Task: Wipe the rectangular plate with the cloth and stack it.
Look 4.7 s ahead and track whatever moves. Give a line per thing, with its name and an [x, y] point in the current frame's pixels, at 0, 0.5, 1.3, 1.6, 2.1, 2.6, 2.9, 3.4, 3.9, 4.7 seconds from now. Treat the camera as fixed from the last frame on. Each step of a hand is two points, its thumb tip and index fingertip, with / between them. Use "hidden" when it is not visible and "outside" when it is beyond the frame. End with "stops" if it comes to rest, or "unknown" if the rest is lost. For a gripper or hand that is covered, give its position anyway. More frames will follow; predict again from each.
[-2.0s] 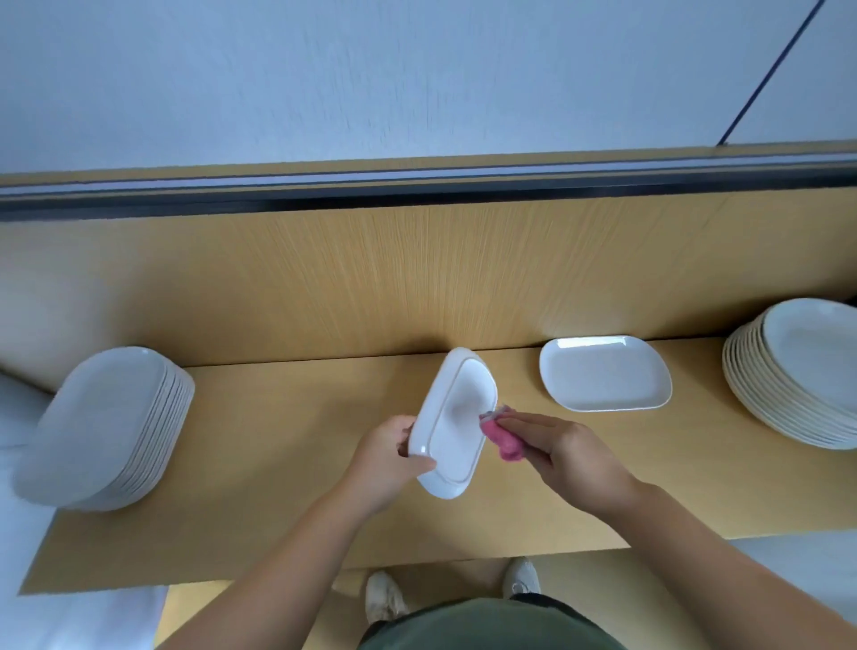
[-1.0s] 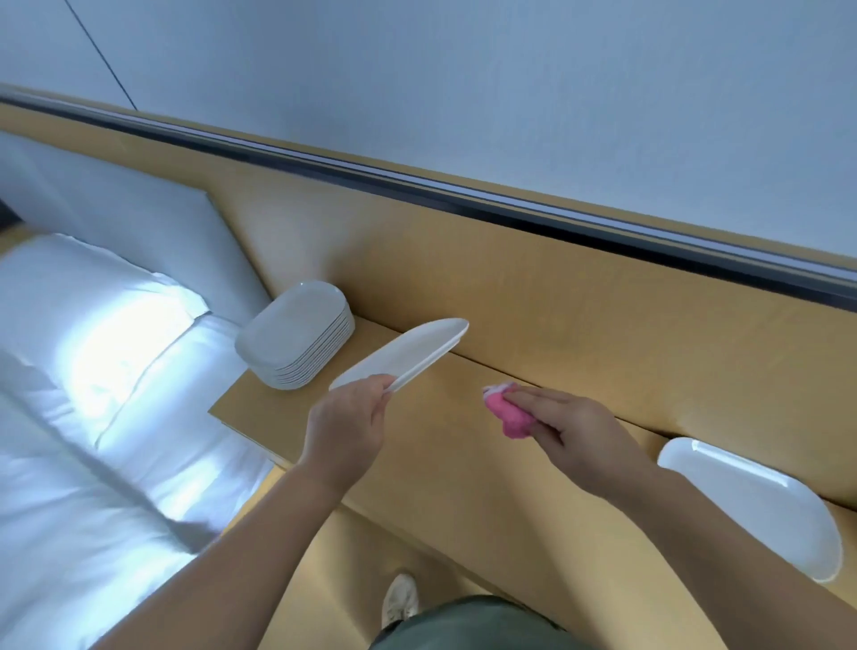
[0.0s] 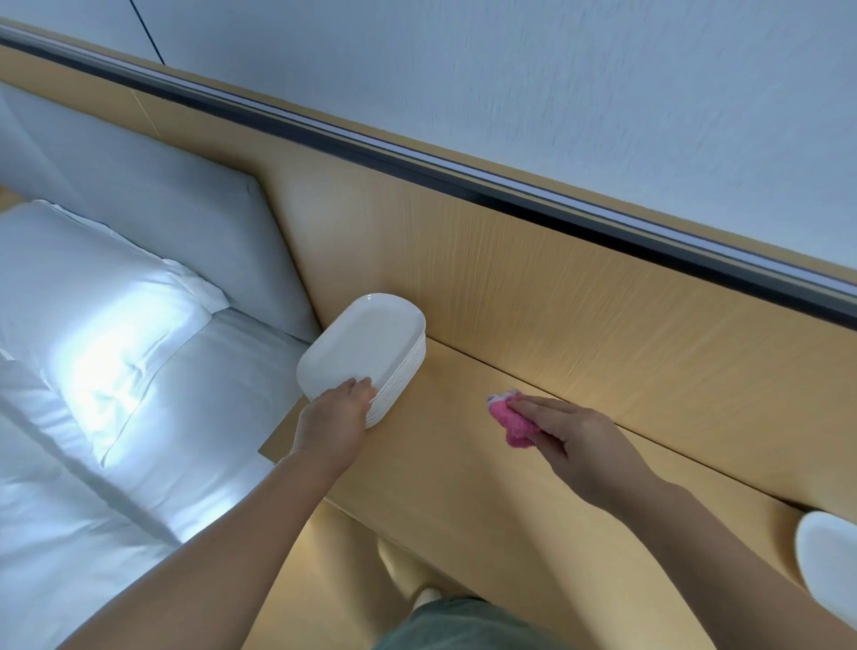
white rectangular plate: [834, 566] [834, 566] [833, 580] [816, 575] [765, 562] [637, 547] [629, 549] [634, 556] stops
pink cloth: [513, 420] [598, 457] outside outside outside [837, 593] [742, 553] [668, 517] [640, 506] [610, 546]
left hand: [360, 395]/[368, 378] [450, 404]/[451, 384] [820, 547]/[796, 532] [794, 546]/[792, 556] [743, 534]/[741, 528] [592, 513]/[595, 512] [584, 508]/[593, 517] [595, 551]/[603, 483] [595, 553]/[607, 482] [598, 541]/[609, 471]
right hand: [529, 435]/[508, 404] [608, 471]/[588, 435] outside outside outside [854, 604]/[812, 570] [766, 579]/[733, 543] [647, 565]/[658, 521] [634, 555]/[619, 489] [612, 590]/[587, 545]

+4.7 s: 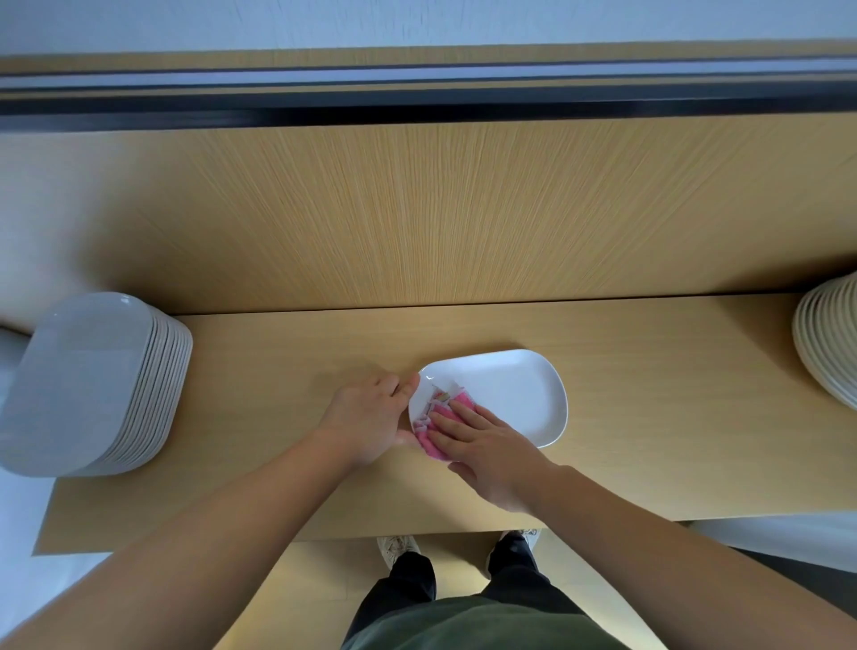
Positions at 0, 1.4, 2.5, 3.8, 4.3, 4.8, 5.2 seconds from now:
white rectangular plate: [487, 403] [486, 404] [491, 390] [470, 397] [470, 398] stops
pink cloth: [442, 422] [528, 413] [524, 401] [447, 357] [439, 360] [490, 349] [522, 378]
left hand: [427, 427]/[419, 357] [438, 467]/[412, 469] [450, 437]/[445, 440] [422, 388]/[417, 367] [421, 394]/[421, 369] [423, 395]/[422, 379] [420, 398]/[419, 376]
right hand: [448, 462]/[428, 430] [536, 441]/[518, 421] [537, 409]/[515, 387] [465, 380]/[442, 351] [448, 374]/[429, 357] [497, 361]/[477, 339] [526, 400]/[510, 366]

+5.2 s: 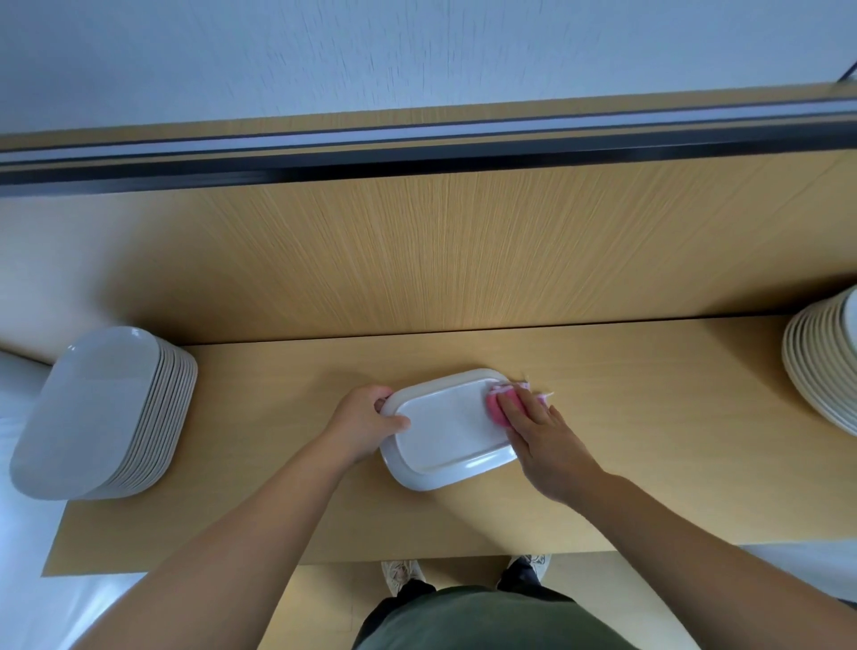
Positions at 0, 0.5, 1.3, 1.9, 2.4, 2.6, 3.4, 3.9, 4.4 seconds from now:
white rectangular plate: [454, 429] [456, 438] [471, 431] stops
pink cloth: [508, 403] [492, 387] [512, 423] [506, 455] [485, 449] [486, 452] [478, 374] [469, 425] [479, 453]
left hand: [408, 423]/[406, 402] [422, 488]/[417, 412] [447, 484]/[431, 419] [446, 496]/[431, 415] [445, 490]/[431, 404] [447, 490]/[431, 406] stops
right hand: [510, 425]/[498, 391] [497, 400]/[480, 374] [506, 441]/[501, 403] [501, 477]/[491, 432] [495, 496]/[475, 454] [485, 491]/[471, 452] [470, 395]/[464, 358] [475, 461]/[448, 421] [489, 481]/[459, 456]

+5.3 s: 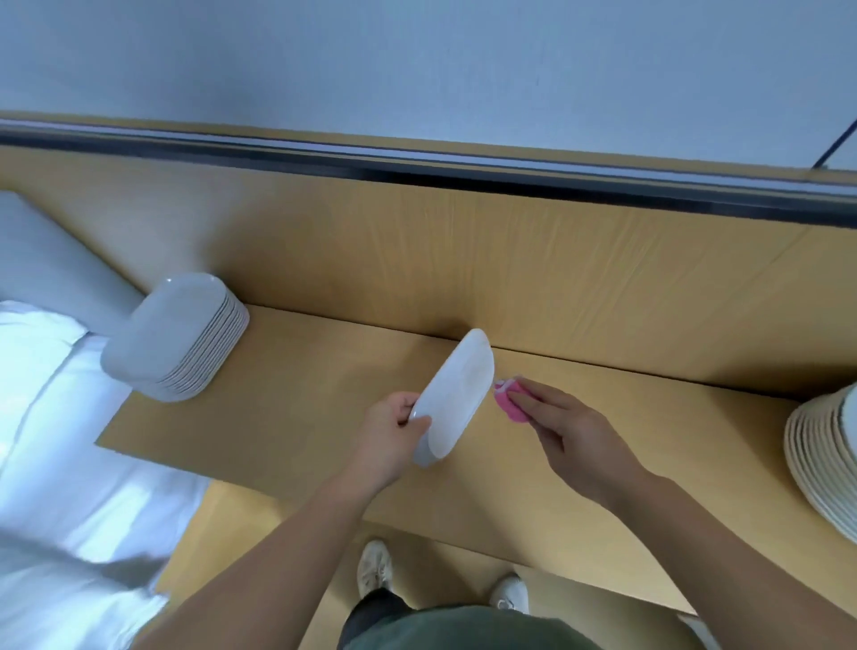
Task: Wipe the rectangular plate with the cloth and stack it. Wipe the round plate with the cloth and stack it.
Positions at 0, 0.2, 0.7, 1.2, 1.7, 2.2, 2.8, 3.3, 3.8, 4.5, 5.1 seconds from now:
white rectangular plate: [453, 397] [403, 387] [218, 344] [172, 335] [198, 329] [194, 310] stops
white round plate: [850, 422] [850, 422] [850, 422] [850, 422] [850, 422] [850, 422] [850, 422] [850, 422] [850, 422] outside outside
pink cloth: [512, 399] [479, 387] [323, 365] [264, 366] [278, 374] [269, 377] [432, 412] [853, 607] outside outside outside
left hand: [424, 416]/[430, 401] [368, 405]/[376, 396] [156, 380]/[172, 370] [137, 409]/[139, 376] [169, 412]/[178, 381] [165, 372]/[176, 346] [365, 398]/[378, 374] [667, 501]/[679, 482] [806, 448]/[805, 424] [849, 423]/[830, 416] outside
right hand: [532, 419]/[506, 384] [502, 402]/[470, 372] [350, 375]/[309, 353] [289, 382]/[247, 358] [303, 395]/[266, 370] [296, 397]/[259, 371] [449, 432]/[428, 397] outside/[848, 584] outside outside outside

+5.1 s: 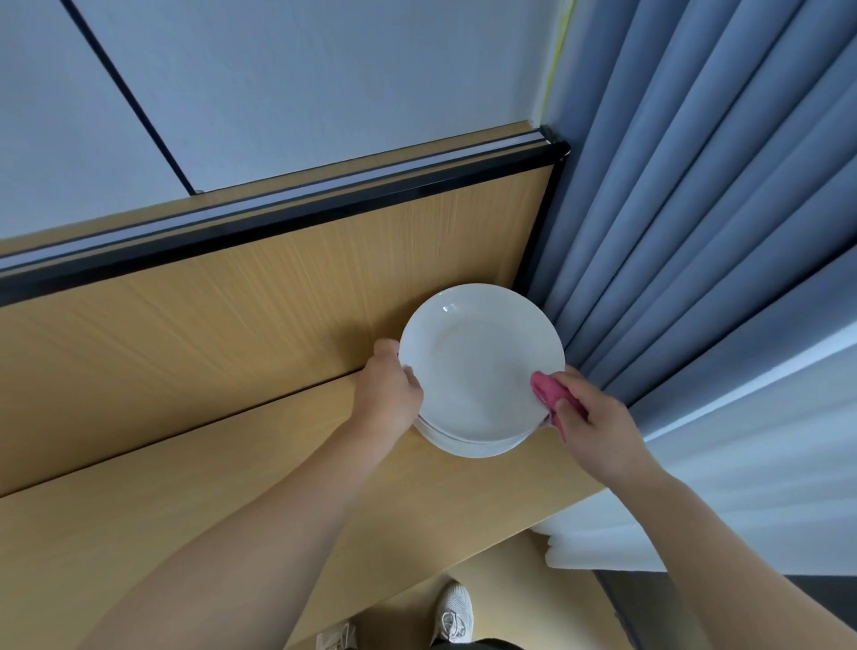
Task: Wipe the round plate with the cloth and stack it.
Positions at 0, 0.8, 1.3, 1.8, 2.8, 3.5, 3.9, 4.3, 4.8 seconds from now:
white round plate: [482, 362] [265, 446] [166, 528] [190, 530] [202, 522] [199, 523] [199, 523] [205, 523] [195, 525]
pink cloth: [552, 394] [353, 438] [240, 520] [246, 526] [178, 480] [150, 551] [219, 581] [170, 494] [238, 469]
left hand: [404, 365]/[403, 357] [171, 492]/[165, 472] [81, 579]/[88, 559] [133, 576]/[127, 556] [130, 587]/[126, 513] [130, 585]/[124, 498] [131, 581]/[127, 495] [140, 625]/[138, 577] [136, 615]/[145, 595]
right hand: [554, 392]/[534, 392] [362, 437]/[332, 448] [242, 516]/[223, 534] [244, 512]/[236, 542] [183, 509]/[179, 461] [168, 569]/[131, 544] [261, 551]/[199, 582] [198, 489]/[169, 492] [261, 492]/[224, 474]

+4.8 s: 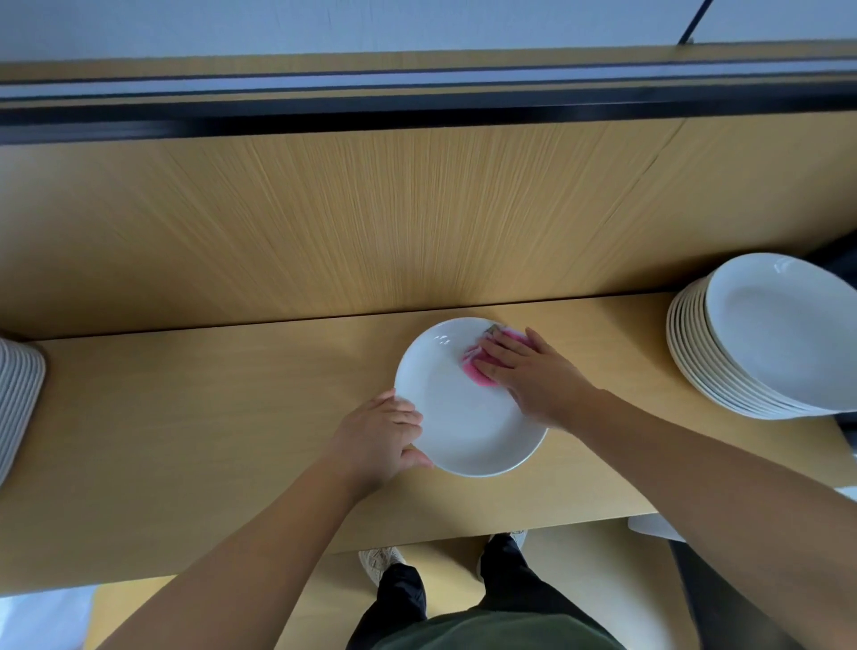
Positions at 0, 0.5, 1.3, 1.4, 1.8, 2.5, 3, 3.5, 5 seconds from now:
white round plate: [473, 397] [473, 397] [474, 397] [473, 397] [474, 397] [469, 395] [522, 378] [520, 412] [423, 415]
pink cloth: [490, 358] [483, 448] [466, 404] [474, 419] [496, 463] [551, 389] [603, 312] [589, 313] [463, 354]
left hand: [435, 459]/[415, 443] [434, 459]/[413, 439] [435, 459]/[413, 451] [433, 461]/[411, 452] [445, 452]/[417, 443] [467, 456]/[477, 442] [508, 385]/[491, 367] [503, 377]/[489, 396] [399, 447]/[366, 373]
right hand: [512, 386]/[476, 358] [509, 481]/[474, 462] [477, 437]/[442, 403] [483, 447]/[451, 419] [529, 455]/[482, 456] [564, 397]/[537, 374] [622, 324]/[593, 292] [615, 326]/[577, 291] [463, 361]/[454, 338]

